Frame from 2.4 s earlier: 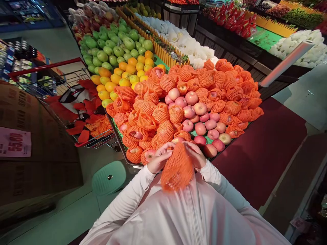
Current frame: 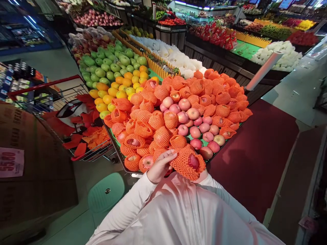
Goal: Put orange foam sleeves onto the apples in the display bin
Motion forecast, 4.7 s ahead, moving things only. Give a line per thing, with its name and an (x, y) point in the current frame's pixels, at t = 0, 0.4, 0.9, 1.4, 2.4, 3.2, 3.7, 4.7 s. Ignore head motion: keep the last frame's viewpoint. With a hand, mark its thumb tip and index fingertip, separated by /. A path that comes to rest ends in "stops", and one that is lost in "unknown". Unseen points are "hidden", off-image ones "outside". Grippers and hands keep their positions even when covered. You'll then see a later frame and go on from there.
orange foam sleeve: (187, 162) (193, 168) (210, 186) (230, 197) (246, 191) (229, 171) (203, 155) (205, 154)
red apple: (193, 162) (193, 171) (208, 189) (231, 200) (246, 193) (230, 173) (203, 156) (205, 155)
large pink apple: (206, 153) (206, 153) (206, 153) (206, 153) (206, 153) (194, 148) (162, 160) (176, 147)
left hand: (178, 154)/(179, 155) (183, 174)/(183, 158) (211, 198)/(207, 172) (232, 216)/(225, 186) (208, 160)/(214, 153) (203, 154)/(191, 147) (162, 161)/(164, 171) (176, 149)/(169, 150)
right hand: (190, 150)/(178, 153) (203, 157)/(189, 156) (219, 170)/(212, 168) unknown

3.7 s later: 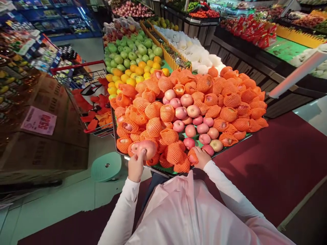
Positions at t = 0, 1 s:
large pink apple: (147, 149) (165, 140)
left hand: (144, 149)/(146, 160) (162, 142)/(158, 141)

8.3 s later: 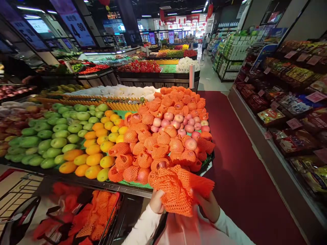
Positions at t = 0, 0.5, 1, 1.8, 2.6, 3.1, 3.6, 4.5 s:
bunch of orange foam sleeves: (173, 189) (171, 174) (170, 161) (182, 129) (184, 136) stops
orange foam sleeve: (200, 185) (218, 177) (277, 164) (274, 150) (253, 118) (245, 112) (224, 114) (202, 103)
right hand: (193, 191)/(192, 185) (215, 179)/(216, 174) (275, 166)/(273, 161) (274, 153)/(271, 150) (253, 118)/(250, 118) (247, 113)/(242, 114) (227, 115)/(222, 116) (205, 103)/(202, 104)

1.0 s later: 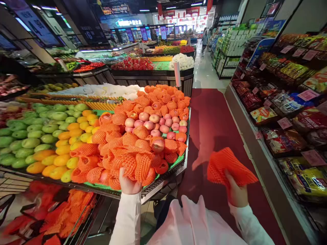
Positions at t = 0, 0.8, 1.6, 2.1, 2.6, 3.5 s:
bunch of orange foam sleeves: (134, 163) (156, 129) (161, 136) (165, 137) (162, 136) (162, 136)
orange foam sleeve: (229, 169) (239, 153) (225, 118) (221, 112) (197, 114) (179, 102)
left hand: (125, 161)/(131, 153) (166, 127)/(155, 123) (176, 135)/(166, 127) (187, 131)/(178, 124) (196, 121)/(189, 117) (172, 122)/(165, 123)
right hand: (224, 171)/(228, 165) (238, 156)/(237, 153) (225, 119)/(223, 119) (222, 113)/(219, 114) (199, 115)/(196, 116) (181, 102)/(179, 104)

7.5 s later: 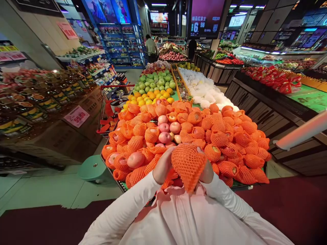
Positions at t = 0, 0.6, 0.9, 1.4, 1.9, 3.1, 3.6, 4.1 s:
orange foam sleeve: (188, 165) (182, 166) (184, 168) (191, 178) (185, 174) (189, 178) (188, 183) (189, 159)
red-yellow apple: (187, 157) (183, 169) (185, 173) (191, 178) (191, 178) (189, 179) (188, 183) (189, 159)
left hand: (176, 149)/(181, 150) (173, 161)/(179, 158) (174, 165)/(179, 162) (186, 182)/(187, 166) (175, 172)/(180, 166) (175, 170)/(176, 170) (191, 201)/(181, 168) (177, 184)/(171, 165)
right hand: (195, 147)/(183, 145) (191, 153)/(191, 156) (196, 150)/(196, 154) (187, 155)/(186, 143) (180, 154)/(180, 151) unknown

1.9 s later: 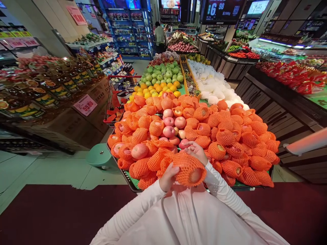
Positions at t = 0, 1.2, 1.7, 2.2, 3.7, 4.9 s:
orange foam sleeve: (188, 169) (192, 174) (190, 179) (192, 155) (184, 161) (208, 209)
red-yellow apple: (194, 174) (192, 175) (190, 179) (193, 155) hidden hidden
left hand: (178, 166)/(184, 161) (179, 165)/(179, 165) (193, 197)/(185, 164) (178, 178)/(174, 159) (170, 180)/(175, 169) (163, 148)/(162, 140)

